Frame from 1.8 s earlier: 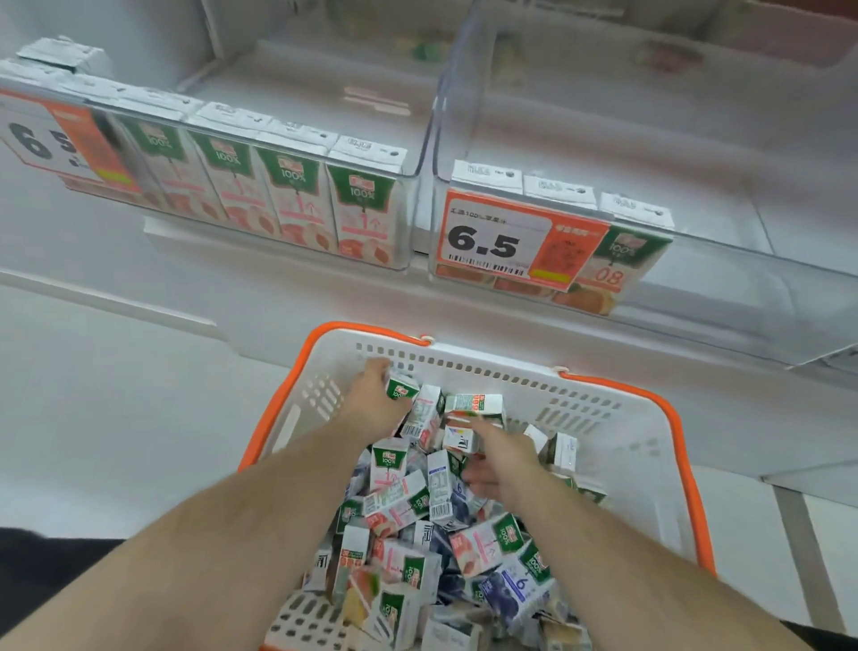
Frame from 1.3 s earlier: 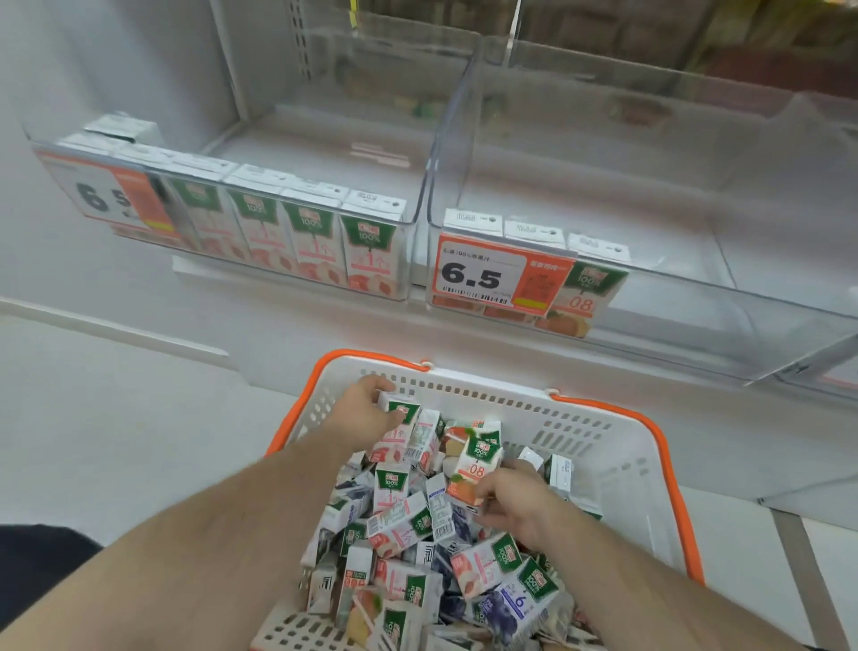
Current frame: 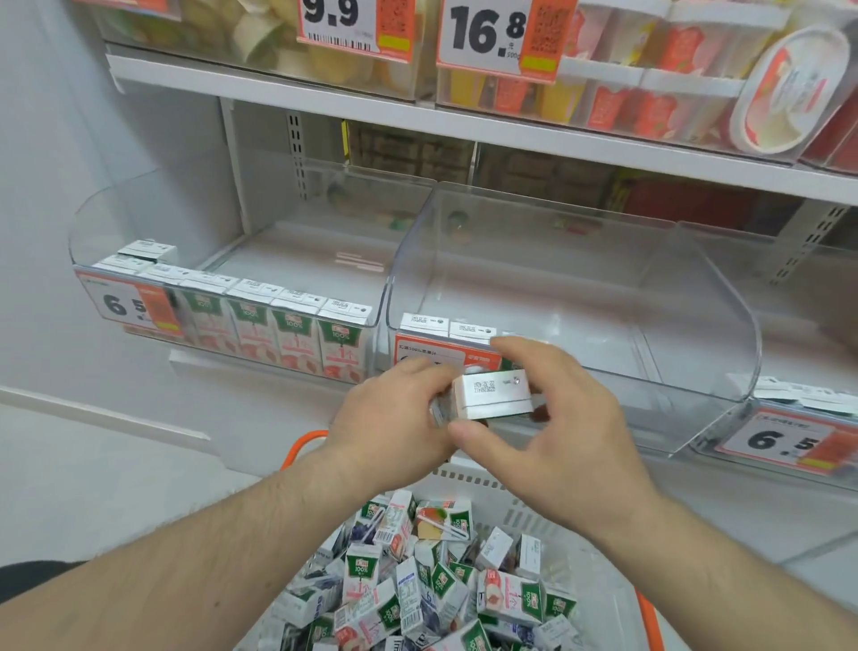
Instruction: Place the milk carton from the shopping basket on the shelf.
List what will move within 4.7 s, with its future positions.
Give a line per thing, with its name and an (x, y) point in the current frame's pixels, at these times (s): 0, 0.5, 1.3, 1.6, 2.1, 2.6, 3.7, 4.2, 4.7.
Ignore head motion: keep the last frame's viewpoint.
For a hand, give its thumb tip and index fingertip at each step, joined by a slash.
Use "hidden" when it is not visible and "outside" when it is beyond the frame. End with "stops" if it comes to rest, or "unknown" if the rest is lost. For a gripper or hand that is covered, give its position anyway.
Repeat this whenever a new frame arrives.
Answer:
orange juice carton: (493, 396) (584, 351) (568, 380) stops
peach juice carton: (440, 407) (440, 406) (426, 436) (422, 415) (290, 278) (202, 244) (188, 259) stops
left hand: (469, 415)/(476, 373) (470, 389)/(459, 311) (417, 332)/(438, 313) (378, 309)/(430, 324) (218, 287)/(245, 286) (153, 285)/(193, 267) (271, 341)/(281, 335) (369, 509)/(369, 513) (354, 562)/(362, 532)
right hand: (456, 421)/(475, 347) (583, 324)/(601, 355) (592, 278)/(592, 345) (402, 437)/(416, 348) (289, 315)/(294, 260) (211, 260)/(220, 251) (246, 266)/(256, 273) (402, 440)/(399, 453) (416, 599)/(422, 546)

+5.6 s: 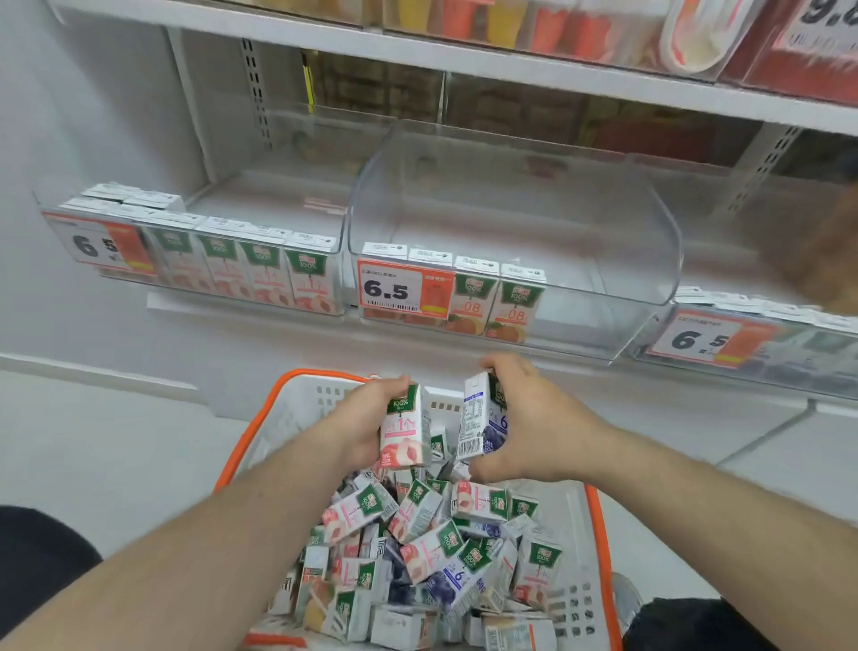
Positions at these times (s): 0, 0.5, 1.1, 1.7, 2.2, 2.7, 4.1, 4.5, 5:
grape juice carton: (481, 416) (531, 419) (625, 379) (691, 258) (673, 283) stops
peach juice carton: (404, 427) (482, 484) (586, 390) hidden hidden (611, 333) (197, 185) (192, 207) (194, 206)
left hand: (414, 386)/(422, 397) (553, 440)/(548, 445) (604, 409)/(647, 378) (675, 326)/(679, 275) (668, 314)/(667, 272) (580, 259)/(603, 256) (137, 218)/(185, 199) (154, 226)/(167, 199) (244, 289)/(262, 287)
right hand: (467, 468)/(475, 358) (530, 469)/(519, 339) (613, 412)/(616, 301) (714, 237)/(709, 247) (672, 280)/(664, 290) (740, 208)/(702, 210) (215, 207)/(215, 202) (213, 210)/(211, 214) (214, 193)/(225, 210)

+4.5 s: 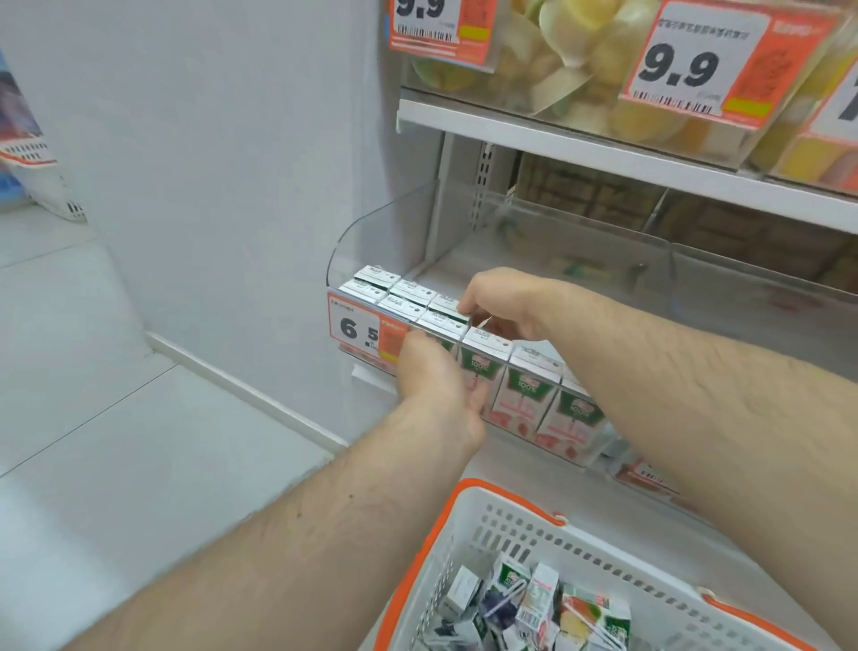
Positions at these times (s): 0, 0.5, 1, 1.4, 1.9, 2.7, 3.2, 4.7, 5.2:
left hand: (440, 338)/(463, 315) (509, 424)/(526, 424) (537, 632)/(526, 635) outside/(522, 647) outside outside outside outside (833, 563)/outside
right hand: (466, 313)/(464, 316) (510, 316)/(510, 332) (631, 574)/(621, 594) outside outside outside outside outside outside

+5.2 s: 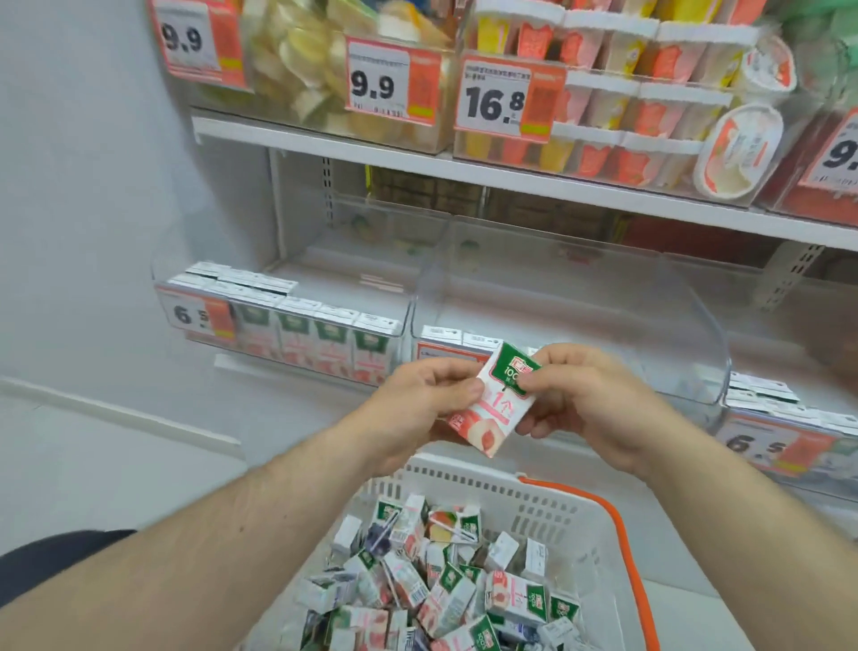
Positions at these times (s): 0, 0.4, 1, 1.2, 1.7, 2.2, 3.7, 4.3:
peach juice carton: (493, 399) (322, 245) (303, 292) stops
peach juice carton: hidden hidden hidden hidden (458, 645) (458, 645) (518, 485) (491, 422)
grape juice carton: hidden hidden hidden hidden hidden hidden (444, 441) (355, 376)
left hand: (480, 388)/(493, 380) (255, 317)/(289, 323) (282, 341)/(287, 332) (291, 348)/(293, 338) (376, 463)/(378, 463) (348, 567)/(344, 575) (440, 428)/(443, 416) (363, 347)/(374, 354)
right hand: (513, 385)/(518, 387) (331, 244)/(342, 240) (323, 296)/(319, 296) (323, 292)/(322, 297) (349, 330)/(347, 337) (464, 487)/(455, 500) (518, 494)/(515, 453) (499, 417)/(496, 384)

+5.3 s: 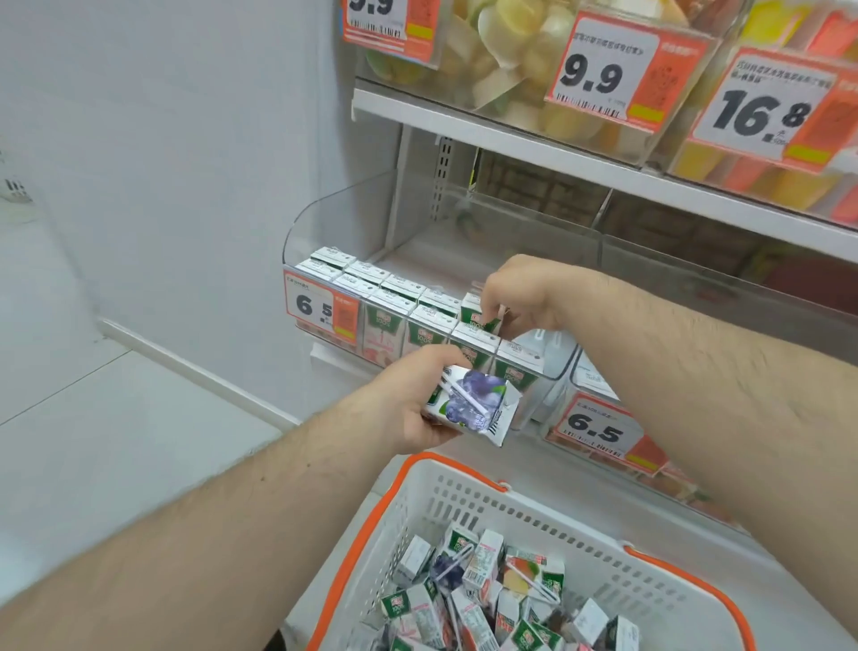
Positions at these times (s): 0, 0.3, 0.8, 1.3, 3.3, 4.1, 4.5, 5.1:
grape juice carton: (473, 403) (481, 405) (491, 431) (625, 522) outside outside stops
left hand: (469, 380)/(487, 390) (480, 370)/(485, 380) (447, 304)/(472, 352) (623, 417)/(638, 415) outside (706, 619)/(724, 589) outside outside
right hand: (486, 319)/(484, 307) (481, 317)/(477, 319) (509, 315)/(491, 292) (613, 549)/(627, 496) outside (805, 603)/(782, 616) outside outside

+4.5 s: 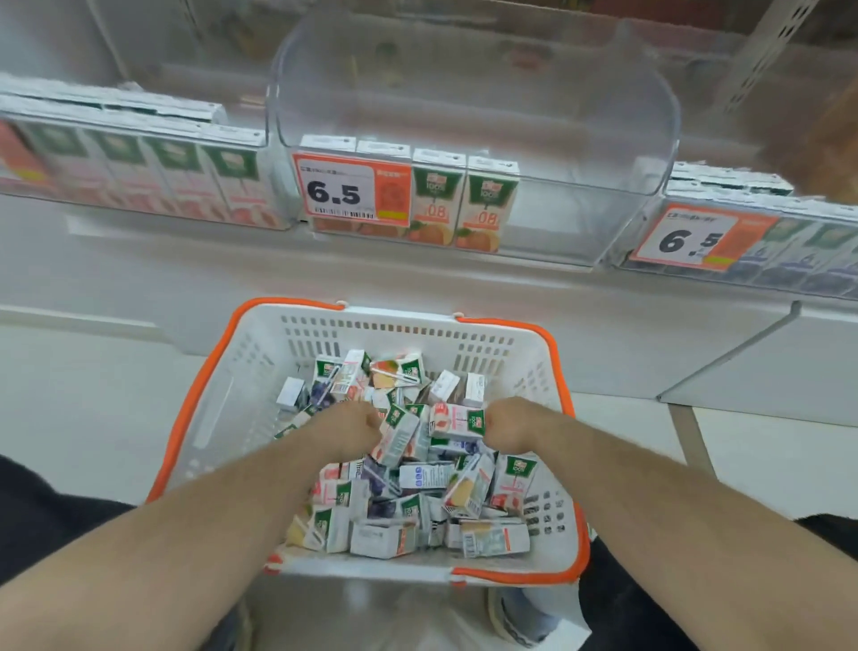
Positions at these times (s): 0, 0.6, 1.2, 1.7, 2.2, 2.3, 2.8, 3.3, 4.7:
peach juice carton: (512, 483) (509, 488) (485, 424) (443, 370) (390, 239) (365, 218) outside (234, 103) (219, 111)
peach juice carton: hidden hidden (360, 415) (350, 339) (272, 299) (256, 287) (162, 212) (167, 215) (23, 18)
left hand: (374, 429)/(373, 439) (373, 511)/(373, 477) (353, 378)/(381, 406) (346, 290)/(357, 321) (311, 240)/(334, 234) (300, 225)/(322, 216) (164, 153)/(143, 167) (159, 149)/(153, 170) outside
right hand: (497, 433)/(503, 442) (516, 461)/(500, 451) (483, 412)/(479, 391) (459, 364)/(447, 340) (384, 262)/(396, 176) (351, 244)/(374, 156) outside (245, 115)/(245, 109) (20, 8)/outside

